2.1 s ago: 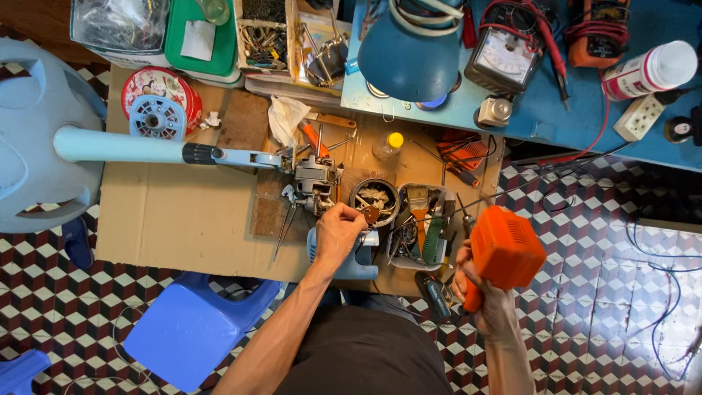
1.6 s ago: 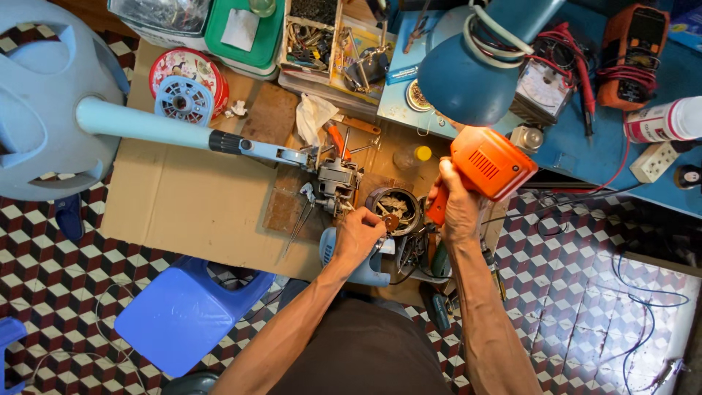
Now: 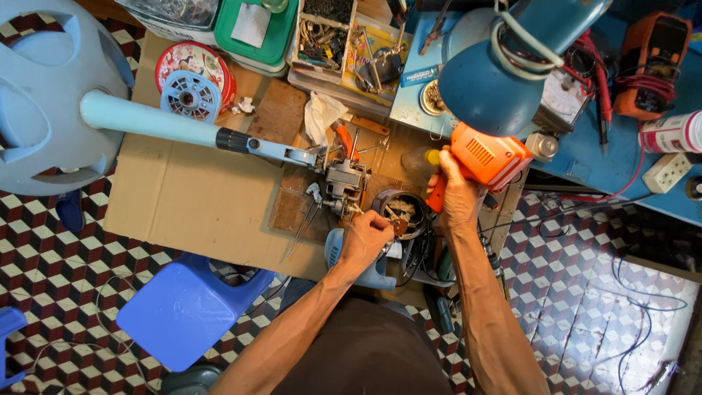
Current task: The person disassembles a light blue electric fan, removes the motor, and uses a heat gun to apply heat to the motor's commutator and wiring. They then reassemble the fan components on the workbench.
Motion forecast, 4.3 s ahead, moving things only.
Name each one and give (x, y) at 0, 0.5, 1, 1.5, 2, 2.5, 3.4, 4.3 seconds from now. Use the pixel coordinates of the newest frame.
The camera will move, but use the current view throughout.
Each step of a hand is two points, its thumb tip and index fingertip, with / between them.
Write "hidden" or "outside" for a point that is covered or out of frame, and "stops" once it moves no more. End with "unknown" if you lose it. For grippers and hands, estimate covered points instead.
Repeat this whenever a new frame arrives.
orange soldering gun: (487, 157) (489, 272) (459, 280) (453, 279) stops
right hand: (445, 149)/(445, 147) (450, 275)/(446, 271) (423, 284)/(458, 261) (418, 286)/(426, 272) (415, 294)/(418, 279) (417, 297)/(417, 281) (418, 296)/(413, 278) (416, 288)/(420, 278)

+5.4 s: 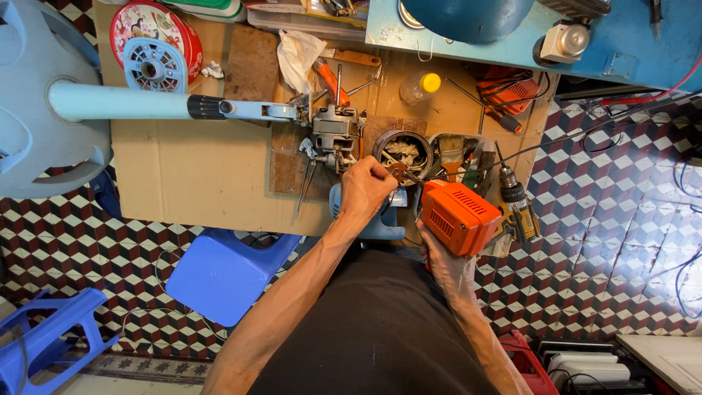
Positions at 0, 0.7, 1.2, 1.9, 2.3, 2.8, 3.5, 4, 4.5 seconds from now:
orange soldering gun: (460, 217) (458, 217) (457, 217) (459, 215) (459, 215) (459, 214) (458, 213) (462, 214) (488, 218)
right hand: (423, 235)/(434, 216) (422, 242)/(420, 228) (421, 234)/(430, 218) (422, 228)/(432, 216) (422, 231)/(429, 217) (422, 225)/(435, 204) (422, 224)/(428, 212) (424, 225)/(432, 215) (447, 225)/(462, 214)

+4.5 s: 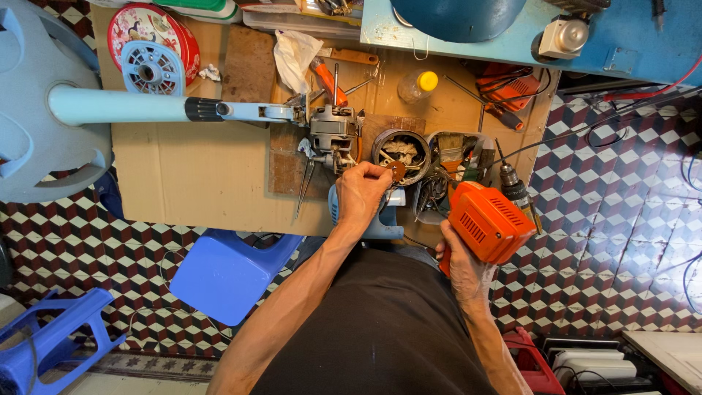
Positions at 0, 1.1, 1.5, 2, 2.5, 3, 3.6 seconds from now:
orange soldering gun: (489, 223) (463, 207) (460, 211) stops
right hand: (448, 229)/(463, 218) (452, 227)/(484, 220) (463, 230)/(488, 222) (396, 204)/(405, 192) (404, 201)/(408, 191) stops

